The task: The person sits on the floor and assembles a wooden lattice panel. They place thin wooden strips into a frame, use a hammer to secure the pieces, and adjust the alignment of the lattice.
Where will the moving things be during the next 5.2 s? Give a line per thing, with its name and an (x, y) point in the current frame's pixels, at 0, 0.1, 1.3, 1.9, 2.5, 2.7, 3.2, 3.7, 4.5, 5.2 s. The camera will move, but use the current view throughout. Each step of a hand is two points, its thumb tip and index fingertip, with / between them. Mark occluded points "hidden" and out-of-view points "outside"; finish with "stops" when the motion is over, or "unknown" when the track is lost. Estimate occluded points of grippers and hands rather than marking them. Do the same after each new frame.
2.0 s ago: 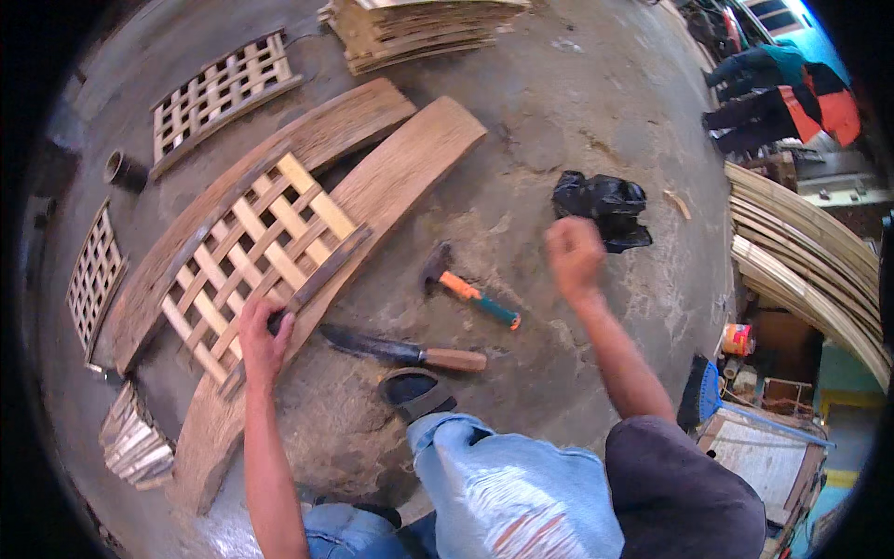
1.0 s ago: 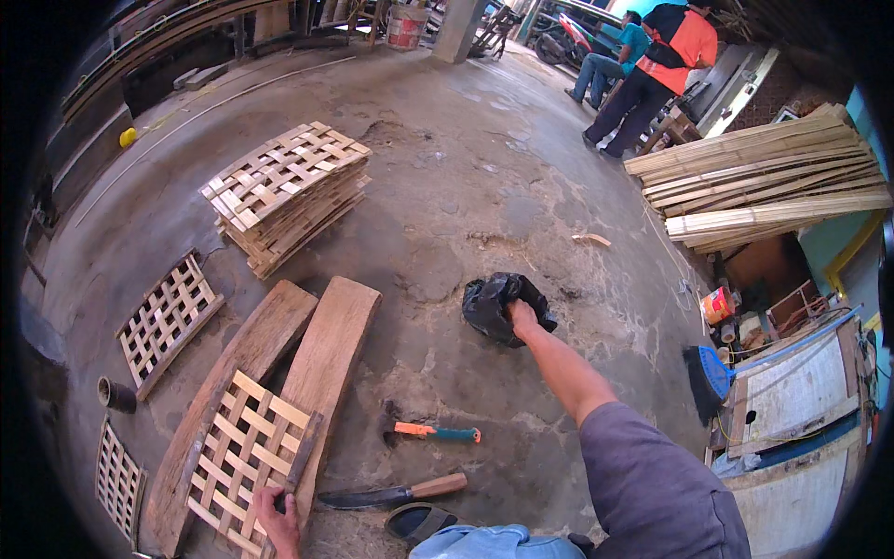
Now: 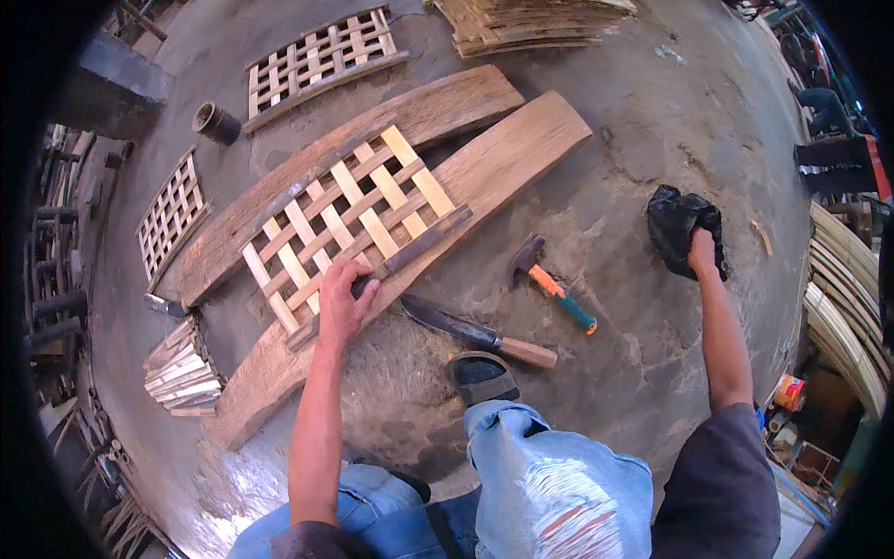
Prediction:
left hand: (381, 283)/(371, 272) (388, 281)/(379, 269) (459, 234)/(451, 217) (461, 237)/(451, 220) (463, 233)/(451, 219) (463, 233)/(450, 220) (462, 233)/(450, 217) (462, 232)/(453, 214) (467, 225)/(459, 202) (467, 221)/(459, 196)
right hand: (700, 243)/(697, 236) (713, 245)/(711, 237) (483, 209)/(487, 204) (483, 211)/(492, 206) (480, 208)/(475, 199) (476, 214)/(475, 206) (477, 216)/(474, 209) (476, 217)/(471, 211) (479, 216)/(473, 207) (480, 212)/(475, 204)

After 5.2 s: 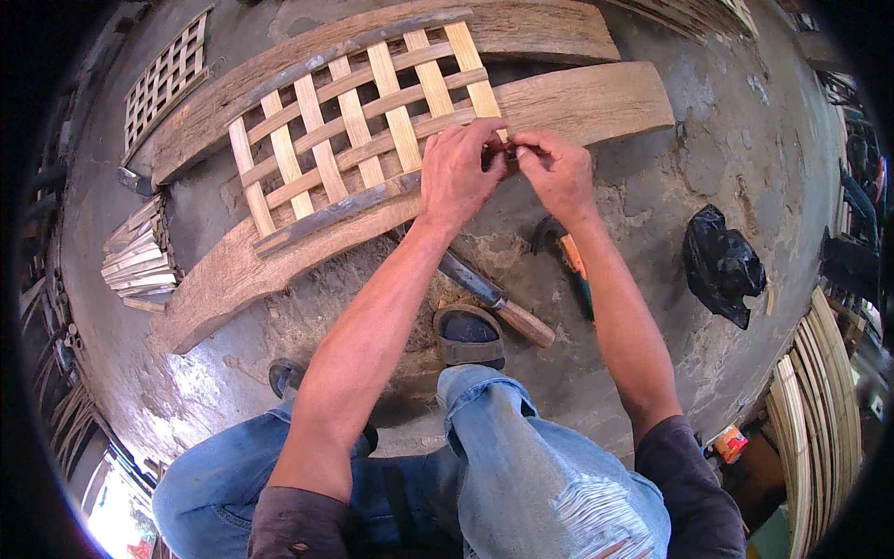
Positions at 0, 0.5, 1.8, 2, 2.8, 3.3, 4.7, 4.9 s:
claw hammer with orange and green handle: (571, 257) (571, 257) (571, 257) (571, 257) (571, 257) (575, 254) (570, 174) (568, 149)
small nail: (508, 145) (528, 139) (504, 148) (504, 148) (504, 148) hidden hidden hidden

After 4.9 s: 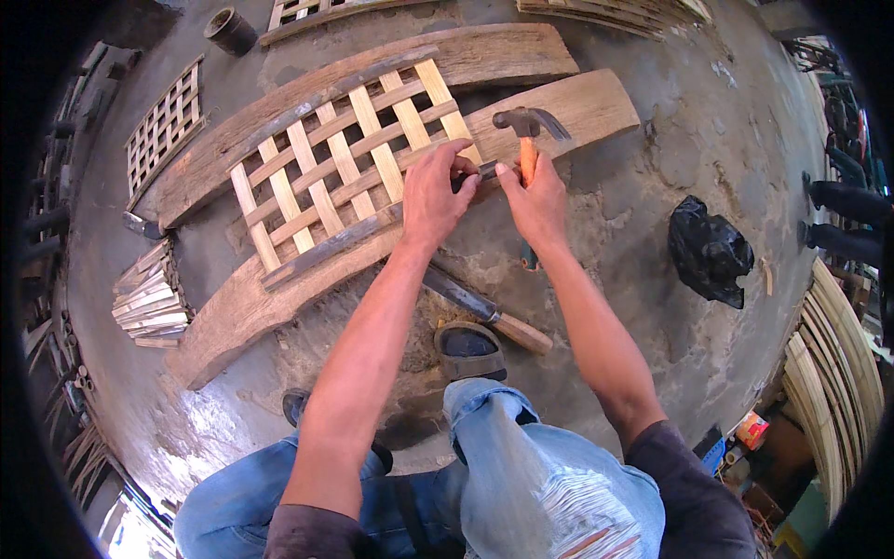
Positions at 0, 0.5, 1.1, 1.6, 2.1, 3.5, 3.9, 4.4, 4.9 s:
claw hammer with orange and green handle: (528, 162) (523, 165) (526, 165) (527, 163) (549, 185) (515, 221) (491, 239) (530, 166) (525, 208)
left hand: (476, 179)/(469, 147) (461, 182)/(453, 175) (462, 186)/(453, 180) (463, 185)/(454, 178) (464, 186)/(455, 180) (466, 186)/(457, 179) (462, 188)/(457, 179) (459, 191)/(458, 180) (448, 207)/(461, 188)
right hand: (499, 168)/(526, 170) (491, 174)/(522, 170) (491, 178)/(525, 163) (487, 175)/(523, 169) (538, 199)/(544, 200) (512, 242)/(516, 217) (491, 252)/(499, 232) (494, 170)/(527, 170) (512, 219)/(526, 198)

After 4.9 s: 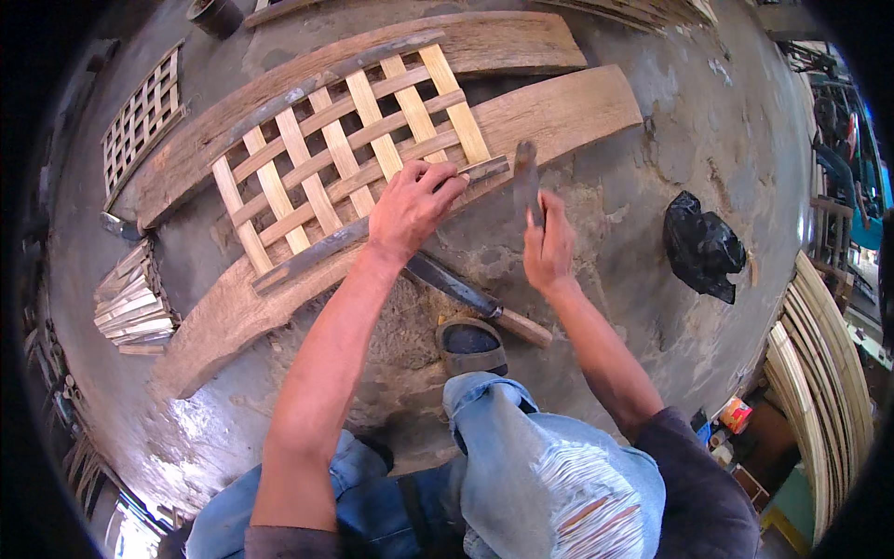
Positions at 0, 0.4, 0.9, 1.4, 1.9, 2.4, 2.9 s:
claw hammer with orange and green handle: (532, 205) (491, 228) (490, 226) (490, 226) (536, 217) (531, 209) (534, 208)
left hand: (447, 200)/(462, 181) (442, 200)/(460, 178) (442, 200)/(459, 178) (443, 196)/(459, 176) (462, 181)/(452, 175) (467, 175)/(450, 173) (465, 174)/(452, 172)
right hand: (515, 214)/(529, 192) (489, 244)/(494, 224) (488, 241)/(495, 225) (489, 240)/(496, 223) (528, 231)/(529, 215) (525, 220)/(523, 204) (527, 220)/(528, 204)

